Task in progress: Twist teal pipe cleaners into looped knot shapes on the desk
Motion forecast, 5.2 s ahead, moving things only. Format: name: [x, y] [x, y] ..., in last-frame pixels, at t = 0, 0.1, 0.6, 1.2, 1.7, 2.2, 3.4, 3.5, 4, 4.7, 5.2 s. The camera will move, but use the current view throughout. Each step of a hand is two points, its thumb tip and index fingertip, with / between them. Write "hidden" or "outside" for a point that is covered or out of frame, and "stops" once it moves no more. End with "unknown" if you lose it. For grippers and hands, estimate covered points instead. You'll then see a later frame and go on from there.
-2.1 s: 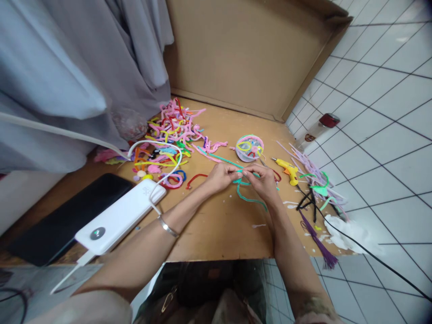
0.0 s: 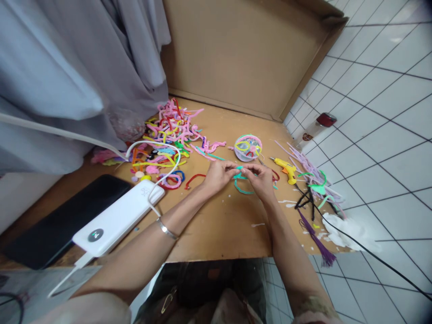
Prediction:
teal pipe cleaner woven loop: [240, 172] [240, 172] [240, 172] [232, 163] [229, 161] [238, 169] [237, 165] [237, 166] [234, 164] [234, 161] [237, 164]
left hand: [243, 172]/[241, 173] [243, 171]/[241, 174] [245, 175]/[241, 176] [238, 160]/[230, 165] [234, 155]/[224, 162] [240, 166]/[237, 169] [236, 160]/[231, 170] [236, 160]/[230, 169] [232, 157]/[226, 169] [231, 155]/[229, 163] [235, 158]/[233, 166]
right hand: [240, 169]/[240, 169] [240, 169]/[240, 170] [242, 170]/[241, 172] [239, 169]/[239, 162] [236, 172]/[234, 177] [245, 166]/[242, 161] [233, 173]/[241, 166] [229, 178]/[237, 174] [241, 176]/[236, 176] [239, 168]/[234, 169] [236, 169]/[234, 173]

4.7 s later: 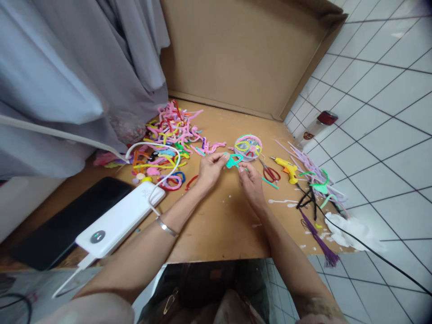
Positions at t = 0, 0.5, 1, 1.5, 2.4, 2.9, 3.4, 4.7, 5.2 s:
teal pipe cleaner woven loop: [234, 161] [237, 165] [237, 164] [237, 165] [238, 161] [231, 156] [236, 170] [239, 162] [240, 163]
left hand: [231, 155]/[229, 164] [235, 158]/[233, 166] [233, 154]/[234, 158] [237, 157]/[234, 162] [241, 162]/[231, 173] [236, 160]/[226, 170] [237, 175]/[225, 180] [246, 167]/[235, 175] [250, 171]/[238, 178]
right hand: [239, 168]/[234, 170] [236, 169]/[234, 173] [238, 168]/[239, 175] [238, 168]/[240, 177] [240, 168]/[239, 174] [238, 170]/[235, 172] [247, 166]/[242, 170] stops

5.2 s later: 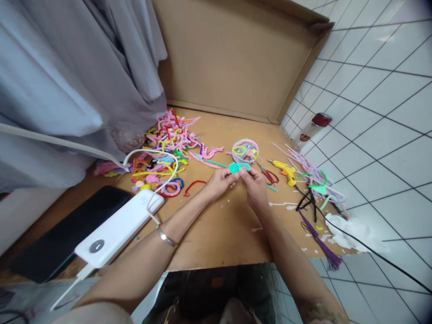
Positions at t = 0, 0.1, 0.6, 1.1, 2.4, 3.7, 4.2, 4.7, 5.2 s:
teal pipe cleaner woven loop: [237, 167] [237, 167] [239, 170] [238, 174] [238, 172] [236, 171] [237, 171] [236, 172] [240, 176]
left hand: [246, 175]/[236, 182] [246, 175]/[237, 181] [238, 166]/[237, 168] [238, 166]/[237, 174] [237, 168]/[234, 169] [242, 174]/[235, 175] [241, 174]/[236, 175] [238, 178]/[235, 176] [240, 184]/[237, 180]

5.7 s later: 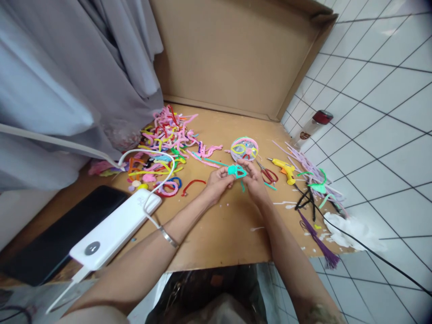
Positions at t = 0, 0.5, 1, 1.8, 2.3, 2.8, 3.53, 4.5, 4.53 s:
right hand: [237, 175]/[238, 163] [233, 175]/[236, 168] [235, 176]/[239, 165] [234, 180]/[231, 171] [238, 174]/[235, 169] [237, 174]/[237, 174] [234, 200]/[227, 195] unknown

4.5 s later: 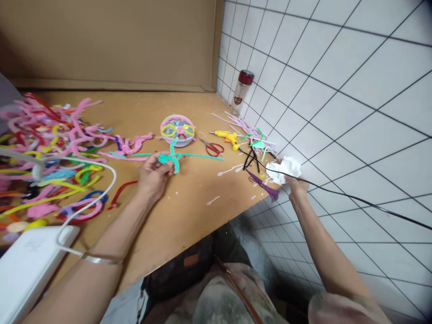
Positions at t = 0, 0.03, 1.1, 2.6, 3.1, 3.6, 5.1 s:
crumpled white tissue: [284, 170] [285, 170] [213, 262] [283, 168] stops
left hand: [176, 163]/[167, 156] [176, 163]/[167, 156] [176, 161]/[166, 154] [173, 164]/[165, 156] [173, 163]/[164, 155] [173, 160]/[163, 153] [179, 159]/[173, 163]

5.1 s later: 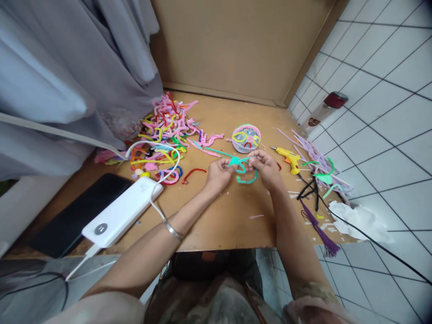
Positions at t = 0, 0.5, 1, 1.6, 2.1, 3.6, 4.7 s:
teal pipe cleaner woven loop: [236, 163] [223, 155] [230, 156] [241, 161] [240, 163] [239, 158] [234, 159]
crinkled teal pipe cleaner strand: [248, 180] [256, 185] [262, 182] [246, 193] stops
left hand: [241, 165]/[234, 167] [227, 156]/[221, 158] [231, 155]/[228, 161] [240, 163]/[236, 164] [243, 168]/[238, 169] [238, 161]/[234, 162] [226, 155]/[224, 157]
right hand: [247, 159]/[248, 159] [249, 173]/[248, 173] [262, 174]/[260, 179] [244, 159]/[245, 161] [243, 158]/[244, 162] [251, 151]/[254, 161] [237, 161]/[244, 168]

